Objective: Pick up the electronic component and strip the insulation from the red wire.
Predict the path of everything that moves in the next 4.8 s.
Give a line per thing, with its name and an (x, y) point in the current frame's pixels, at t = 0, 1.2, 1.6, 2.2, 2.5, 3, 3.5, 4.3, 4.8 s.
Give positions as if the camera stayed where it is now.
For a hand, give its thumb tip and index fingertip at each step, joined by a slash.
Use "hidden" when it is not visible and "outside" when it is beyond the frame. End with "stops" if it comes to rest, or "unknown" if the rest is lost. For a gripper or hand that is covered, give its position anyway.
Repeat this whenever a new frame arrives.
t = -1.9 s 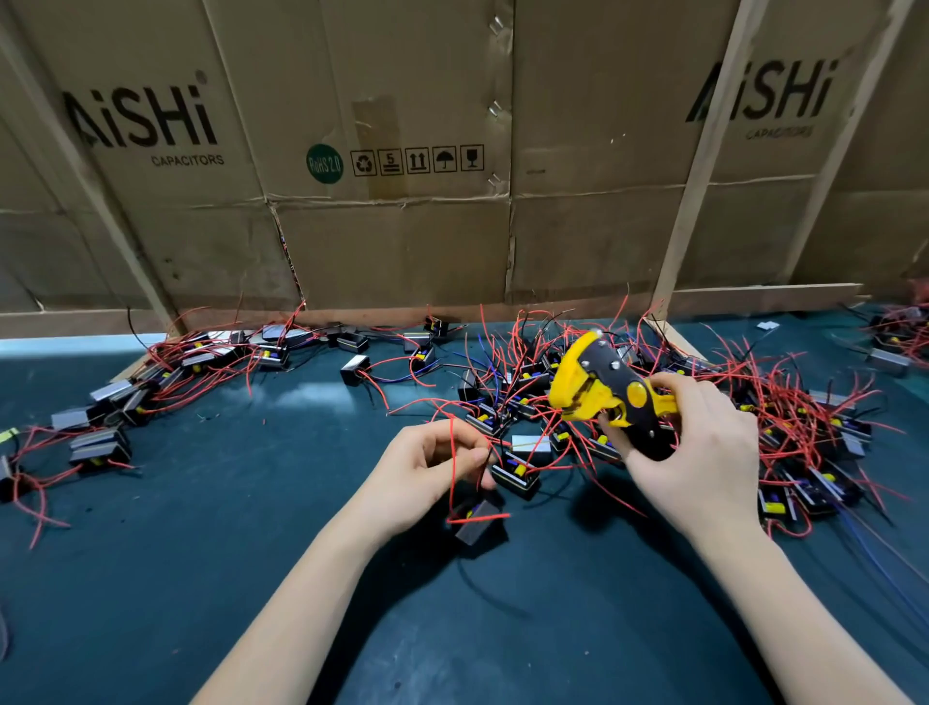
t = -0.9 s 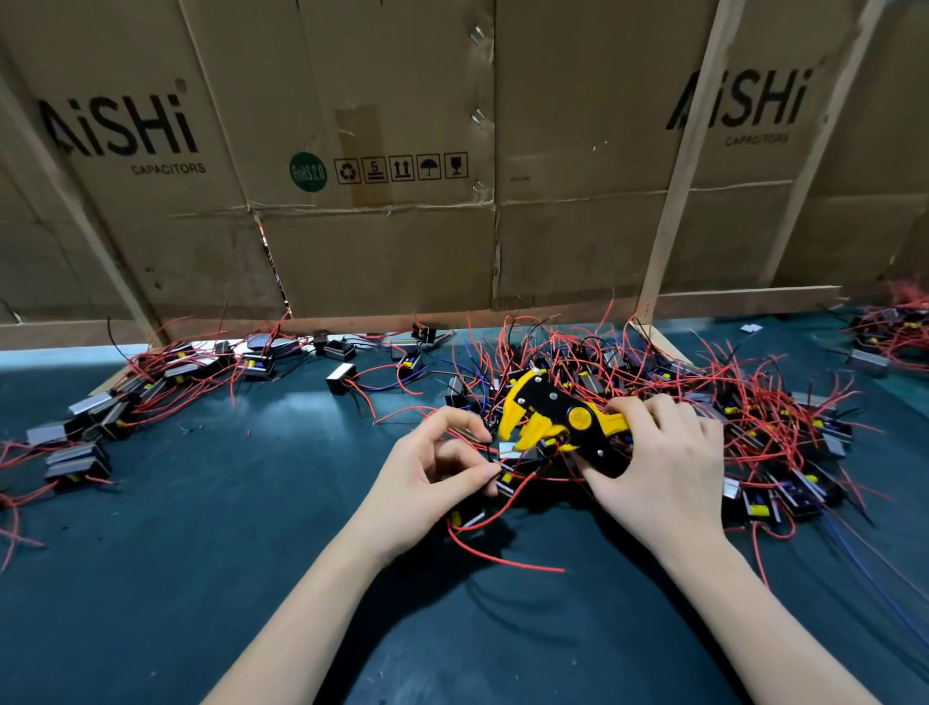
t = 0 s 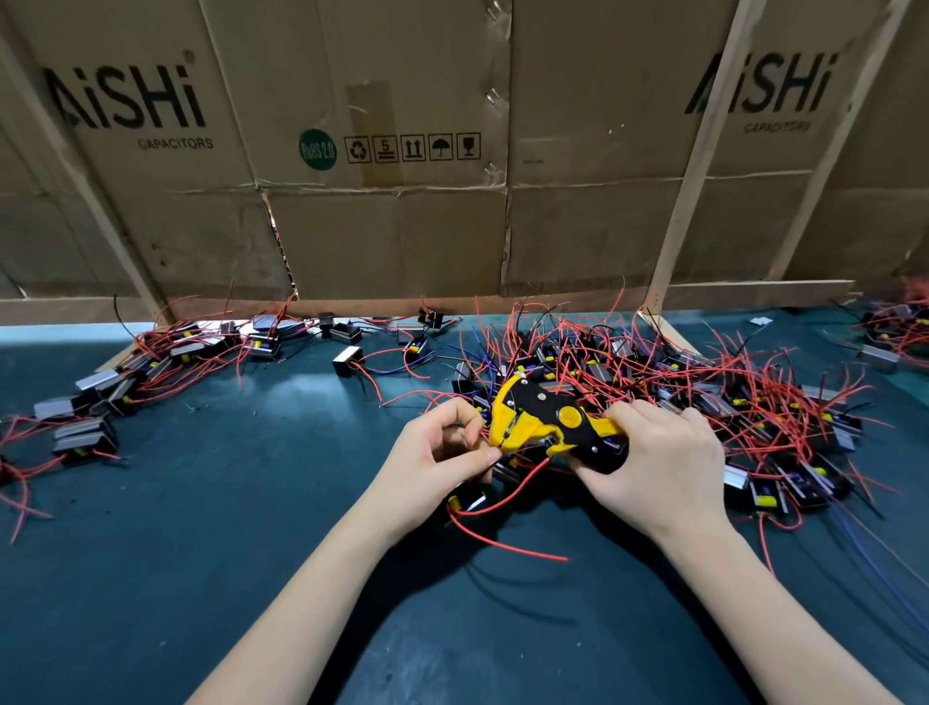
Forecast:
yellow and black wire stripper: (552, 419) (588, 398) (559, 410) (547, 421) (545, 422) (595, 389) (587, 398) (581, 405) (589, 393)
black component with red wires: (464, 499) (457, 494) (476, 499) (481, 508) (477, 510) (480, 472) (458, 444) stops
black component with red wires: hidden hidden hidden hidden hidden hidden (268, 349) (419, 448) (412, 450)
left hand: (497, 456)/(468, 448) (474, 456)/(471, 434) (490, 454)/(464, 427) (497, 461)/(468, 440) (505, 469)/(468, 443) (457, 436)/(459, 406) (316, 384)/(298, 349) (435, 391)/(445, 437) (368, 393)/(377, 384)
right hand: (569, 456)/(613, 439) (594, 425)/(644, 410) (576, 447)/(622, 414) (570, 455)/(611, 428) (570, 458)/(616, 448) (593, 416)/(639, 405) (590, 431)/(638, 412) (586, 437)/(632, 416) (590, 424)/(635, 406)

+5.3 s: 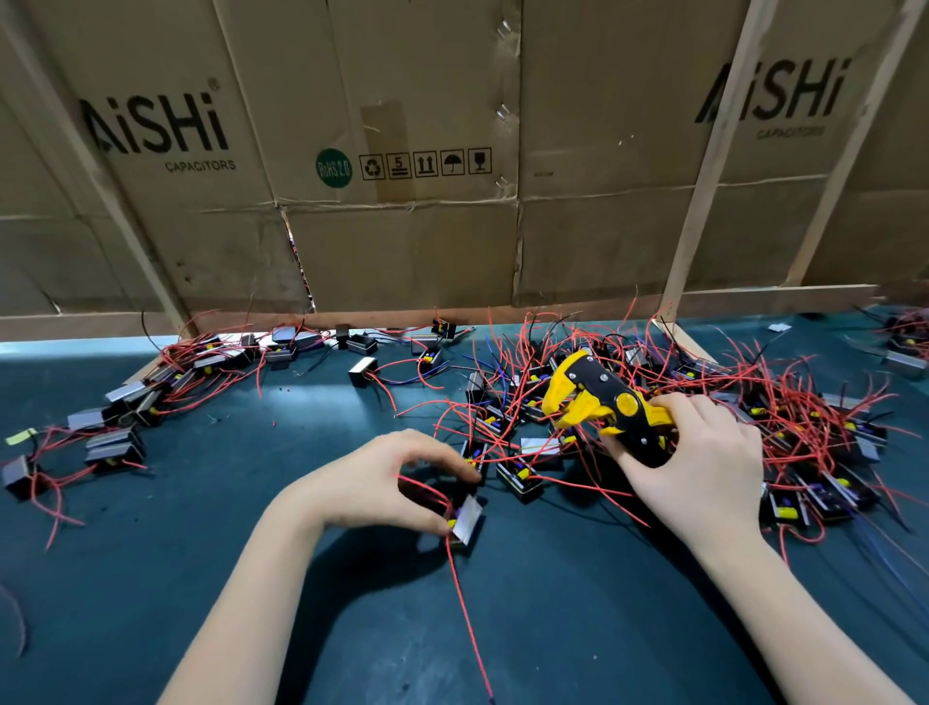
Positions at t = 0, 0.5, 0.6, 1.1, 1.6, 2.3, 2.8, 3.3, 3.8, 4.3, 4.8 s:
yellow and black wire stripper: (607, 403) (622, 392) (629, 391) (610, 400) (595, 408) (581, 414) (607, 406) (582, 419) (572, 423) (573, 419) (604, 405)
black component with red wires: (466, 520) (482, 536) (482, 536) (478, 507) (466, 499) (454, 517) (460, 531) (472, 527) stops
left hand: (445, 526)/(473, 483) (469, 462)/(409, 501) (482, 465)/(401, 489) (503, 458)/(506, 471) (518, 442)/(514, 456) (509, 446)/(508, 464) (503, 433)/(506, 460) (516, 451)/(523, 478) (514, 451)/(524, 479) (519, 454)/(524, 481) (488, 476)/(474, 490)
right hand: (610, 430)/(653, 415) (613, 414)/(654, 407) (612, 412)/(652, 406) (599, 430)/(649, 405) (599, 435)/(651, 418) (597, 446)/(637, 443) (604, 435)/(661, 431) (590, 449)/(641, 432) (584, 457)/(626, 438) (592, 455)/(637, 441) (605, 432)/(648, 415)

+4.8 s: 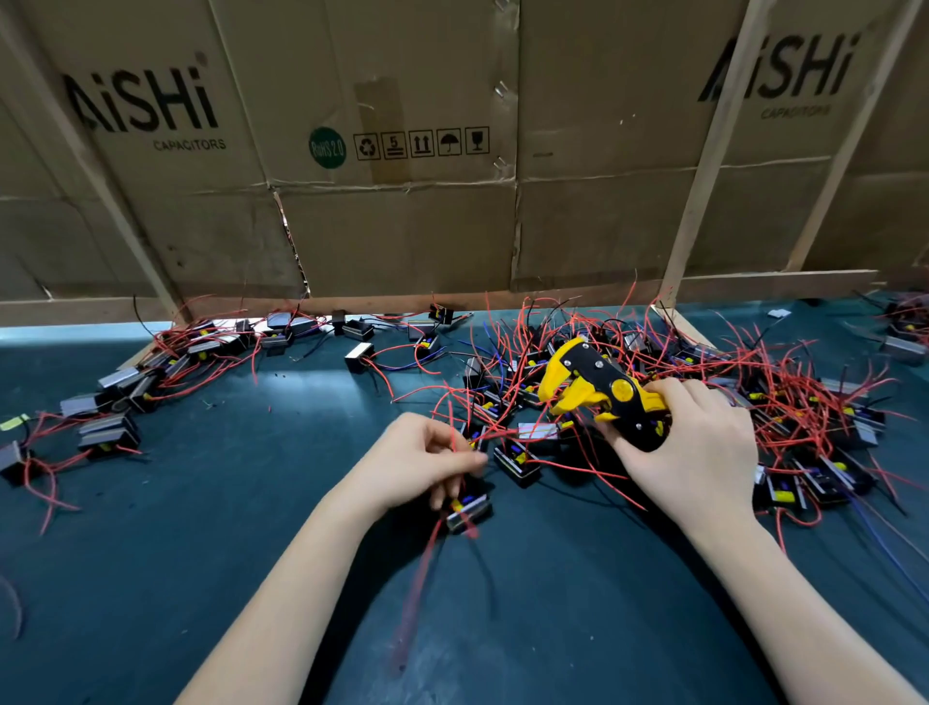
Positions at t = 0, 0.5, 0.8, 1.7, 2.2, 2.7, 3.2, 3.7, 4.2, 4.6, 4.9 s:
yellow and black wire stripper: (602, 390) (603, 390) (594, 397) (590, 400) (598, 395) (602, 387) (575, 409) (566, 420) (560, 427) (561, 431) (581, 409)
black component with red wires: (467, 510) (461, 426) stops
black component with red wires: (427, 347) (427, 347) (427, 347) (375, 379) (436, 495) (492, 484) (479, 505) (475, 513) (473, 517) (473, 515) (500, 506)
left hand: (485, 460)/(471, 474) (368, 404)/(367, 375) (376, 406)/(380, 379) (349, 366)/(357, 375) (393, 388)/(371, 436) (490, 450)/(506, 458) (521, 460)/(531, 472) (522, 478)/(520, 497) (518, 482)/(519, 500) (519, 480)/(519, 500) (507, 487)/(503, 481)
right hand: (603, 416)/(646, 399) (603, 419)/(645, 400) (600, 426)/(640, 404) (597, 436)/(638, 406) (603, 427)/(644, 403) (608, 418)/(635, 372) (594, 441)/(631, 406) (590, 455)/(625, 425) (586, 452)/(617, 427) (591, 466)/(628, 451) (606, 448)/(648, 432)

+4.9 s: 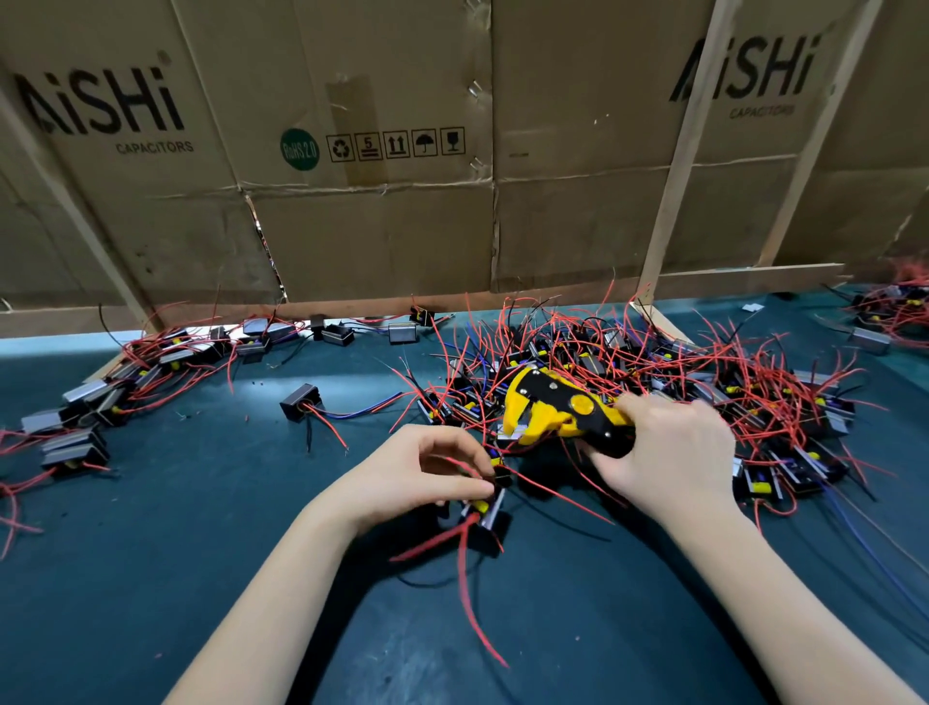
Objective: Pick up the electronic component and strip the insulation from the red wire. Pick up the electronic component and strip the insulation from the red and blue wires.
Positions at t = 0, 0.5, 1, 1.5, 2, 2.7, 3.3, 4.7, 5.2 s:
yellow and black wire stripper: (563, 408) (571, 401) (569, 404) (559, 414) (552, 424) (581, 398) stops
black component with red wires: (483, 510) (501, 461) (492, 495) (479, 505) (472, 511) (456, 451) (452, 461) stops
black component with red and blue wires: (300, 403) (300, 403) (300, 403) (300, 403) (300, 403) (300, 403) (290, 409) (347, 431) (356, 439)
left hand: (491, 490)/(486, 484) (484, 440)/(497, 435) (510, 450)/(509, 475) (509, 465)/(499, 487) (503, 471)/(489, 490) (448, 414)/(444, 413) (281, 430)/(298, 405) (347, 419)/(359, 412) (354, 413)/(354, 399)
right hand: (588, 446)/(629, 429) (589, 429)/(622, 403) (586, 437)/(622, 409) (580, 436)/(612, 411) (579, 448)/(621, 445) (595, 427)/(636, 402) (595, 425)/(631, 398) stops

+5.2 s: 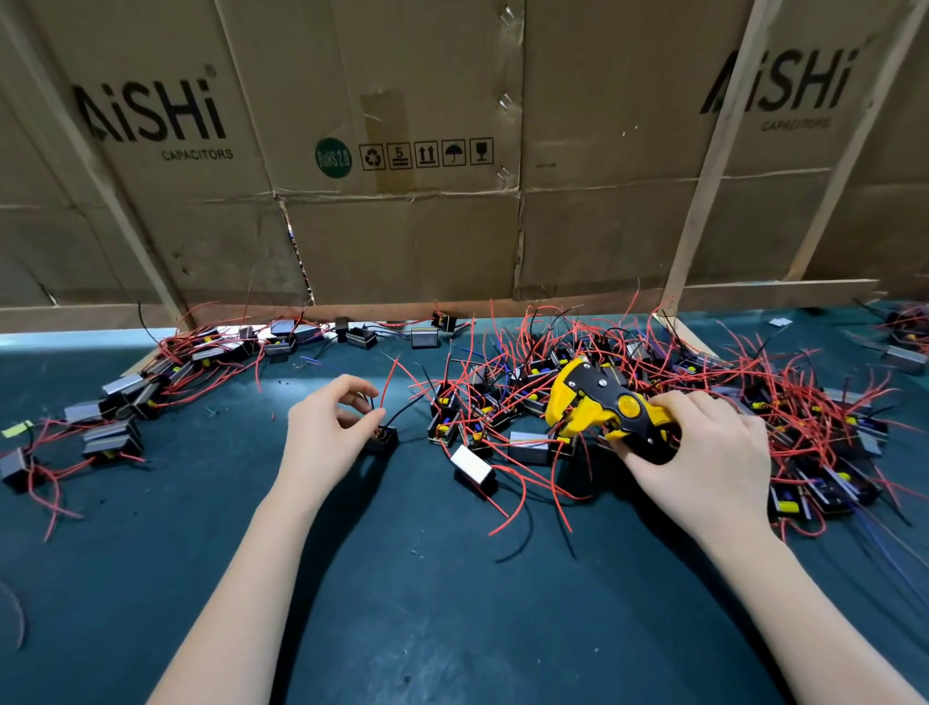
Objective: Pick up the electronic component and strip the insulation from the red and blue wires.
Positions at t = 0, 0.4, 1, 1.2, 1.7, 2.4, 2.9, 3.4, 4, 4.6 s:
yellow and black wire stripper: (608, 404) (636, 388) (625, 393) (614, 398) (606, 404) (597, 409) (596, 412) (593, 414) (594, 414) (587, 418)
black component with red and blue wires: (380, 440) (405, 429) (484, 456) (488, 459) (493, 464) (495, 468) (496, 471) (493, 470) hidden hidden
left hand: (378, 415)/(378, 401) (402, 388)/(403, 397) (510, 438)/(518, 438) (519, 438)/(517, 454) (519, 439)/(516, 460) (518, 451)/(503, 475) (520, 457)/(502, 483) (518, 456)/(502, 480) (511, 470)/(495, 492) (526, 460)/(509, 490)
right hand: (618, 436)/(651, 411) (613, 413)/(648, 427) (640, 441)/(690, 417) (634, 442)/(684, 418) (613, 438)/(670, 426) (618, 443)/(668, 435) (613, 451)/(664, 455) (613, 447)/(661, 428) (611, 449)/(663, 427) (607, 451)/(654, 428)

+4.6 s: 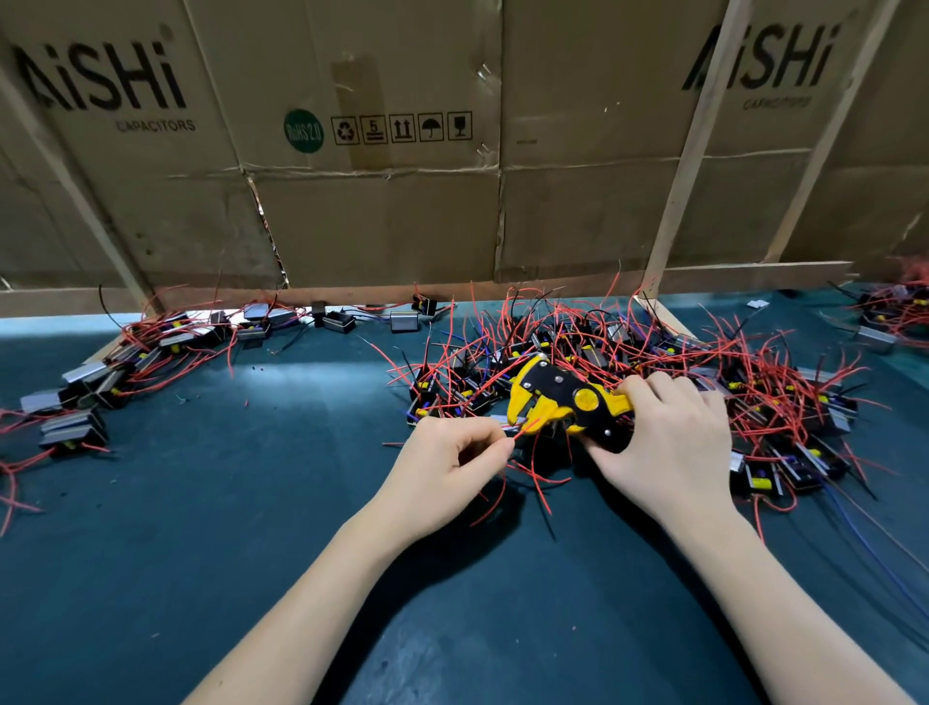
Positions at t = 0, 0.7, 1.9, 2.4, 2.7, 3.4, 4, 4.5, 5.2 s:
yellow and black wire stripper: (568, 400) (569, 400) (567, 401) (608, 376) (664, 359) (588, 399) (582, 391) (592, 383) (572, 395)
left hand: (505, 443)/(488, 474) (494, 442)/(471, 472) (497, 437)/(478, 469) (490, 433)/(485, 457) (489, 433)/(489, 443) (449, 429)/(463, 440) (488, 458)/(480, 462) (502, 456)/(496, 462) (510, 435)/(500, 457)
right hand: (587, 433)/(633, 409) (584, 435)/(629, 418) (583, 447)/(630, 447) (605, 403)/(650, 402) (602, 381)/(600, 393) (549, 442)/(551, 455) (576, 417)/(625, 421) (590, 412)/(645, 409) (587, 432)/(645, 408)

